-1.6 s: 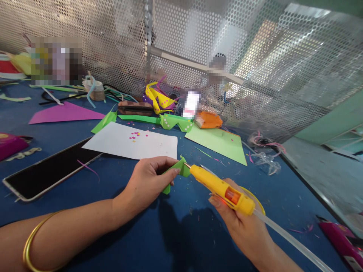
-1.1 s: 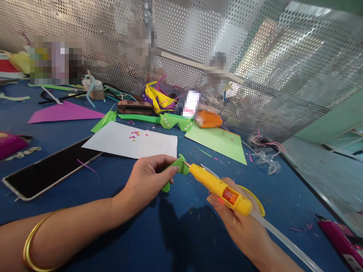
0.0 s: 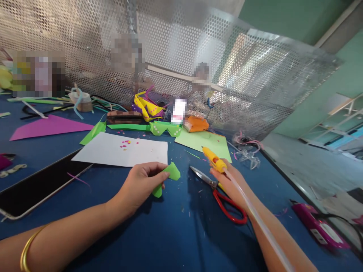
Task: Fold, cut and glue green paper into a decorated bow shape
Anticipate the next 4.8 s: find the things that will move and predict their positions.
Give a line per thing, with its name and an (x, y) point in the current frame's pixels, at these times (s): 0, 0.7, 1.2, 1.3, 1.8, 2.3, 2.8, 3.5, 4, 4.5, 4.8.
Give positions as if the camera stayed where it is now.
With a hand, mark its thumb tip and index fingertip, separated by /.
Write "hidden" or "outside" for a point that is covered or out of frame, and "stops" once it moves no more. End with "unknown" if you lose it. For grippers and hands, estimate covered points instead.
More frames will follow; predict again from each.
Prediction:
yellow hot glue gun: (216, 161) (250, 155) stops
green paper bow: (168, 175) (163, 169) (133, 142) (124, 134) (109, 125) (110, 126) (134, 139) (154, 159) stops
left hand: (175, 172)/(174, 173) (168, 166)/(169, 166) (145, 135)/(142, 134) (132, 127)/(129, 125) (114, 121)/(113, 119) (118, 123)/(115, 121) (138, 136)/(138, 134) (159, 158)/(159, 157) (158, 160)/(159, 161) (159, 157)/(159, 160) (157, 154)/(156, 158)
right hand: (211, 168)/(210, 165) (246, 160)/(253, 161) (192, 146)/(191, 148) (170, 147)/(169, 150) (140, 144)/(139, 144) (137, 143)/(138, 144) (160, 141)/(162, 140) (160, 153)/(165, 152) (159, 156)/(163, 155) (161, 152)/(163, 154) (163, 150)/(164, 154)

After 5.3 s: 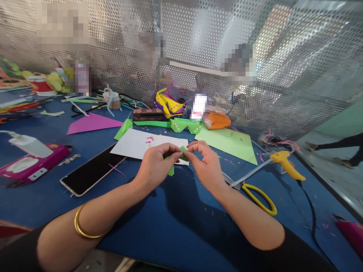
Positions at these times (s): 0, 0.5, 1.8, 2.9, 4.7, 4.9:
yellow hot glue gun: (283, 160) (283, 160) (283, 160) (283, 160) (293, 151) (281, 145)
left hand: (183, 153)/(183, 156) (186, 155)/(184, 152) (184, 151)/(181, 148) (184, 150)/(180, 151) stops
right hand: (186, 151)/(187, 155) (188, 150)/(189, 153) (194, 145)/(194, 147) (186, 154)/(189, 147) (286, 157)/(286, 155) (262, 147)/(255, 149)

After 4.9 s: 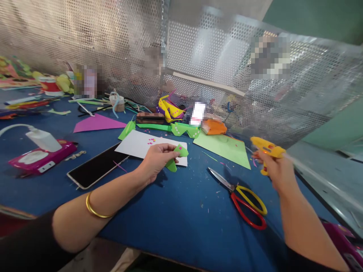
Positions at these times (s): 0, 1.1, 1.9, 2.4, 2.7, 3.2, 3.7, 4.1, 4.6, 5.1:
yellow hot glue gun: (268, 149) (213, 179) (213, 179) (213, 178) (213, 177) (212, 178) (212, 177) (212, 177) (214, 176) (255, 166)
right hand: (253, 151)/(247, 153) (204, 183)/(208, 184) (204, 181)/(210, 187) (204, 181)/(210, 186) (204, 181)/(210, 186) (204, 181)/(210, 186) (204, 181)/(210, 185) (204, 182)/(210, 186) (206, 179)/(213, 186) unknown

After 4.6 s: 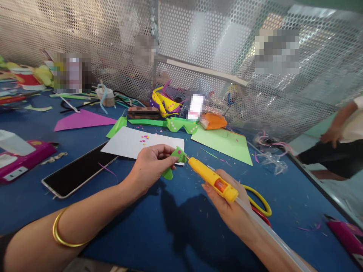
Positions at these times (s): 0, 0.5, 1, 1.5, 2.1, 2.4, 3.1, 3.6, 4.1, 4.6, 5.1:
yellow hot glue gun: (214, 180) (258, 164) (279, 157) (277, 157) (279, 161) stops
green paper bow: (175, 158) (171, 153) (168, 149) (162, 142) (128, 115) (125, 113) (127, 115) (129, 116) (169, 152) (193, 170) (192, 171)
left hand: (184, 157)/(180, 156) (181, 151)/(176, 150) (176, 147)/(173, 145) (169, 139)/(166, 138) (135, 112)/(131, 109) (131, 110)/(129, 107) (132, 110)/(130, 110) (135, 111)/(133, 111) (174, 149)/(173, 147) (196, 170)/(198, 168) (195, 173)/(187, 170)

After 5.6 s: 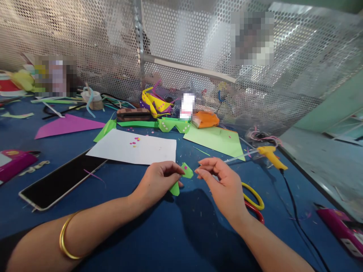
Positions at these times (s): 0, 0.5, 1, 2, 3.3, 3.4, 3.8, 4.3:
left hand: (183, 174)/(185, 175) (187, 183)/(190, 182) (188, 183)/(190, 185) (190, 180)/(190, 185) (191, 177)/(184, 170) (194, 178)/(188, 176) (190, 178)/(189, 181) (190, 178)/(189, 181)
right hand: (199, 169)/(199, 165) (192, 176)/(195, 171) (191, 178)/(193, 176) (193, 176)/(194, 179) (195, 174)/(198, 181) (195, 174)/(197, 181) (192, 175)/(195, 181) (192, 176)/(195, 181)

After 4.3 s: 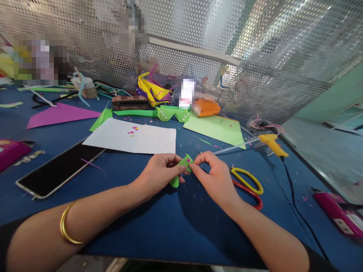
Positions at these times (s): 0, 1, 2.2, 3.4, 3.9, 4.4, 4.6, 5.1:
yellow hot glue gun: (271, 142) (271, 142) (271, 142) (270, 139) (270, 139) (307, 118) (240, 136) (214, 150)
green paper bow: (182, 166) (182, 166) (184, 165) (181, 159) (182, 161) (178, 156) (181, 157) (183, 159)
left hand: (190, 166)/(189, 168) (193, 165)/(187, 169) (191, 163)/(188, 169) (186, 156)/(185, 158) (186, 158)/(187, 159) (181, 153)/(181, 153) (182, 154)/(184, 153) (183, 156)/(186, 155)
right hand: (192, 163)/(195, 168) (193, 163)/(194, 160) (194, 162)/(195, 158) (272, 143)/(281, 140) (272, 147)/(276, 143) (273, 121)/(269, 125) (220, 140)/(220, 141) (195, 157)/(199, 153)

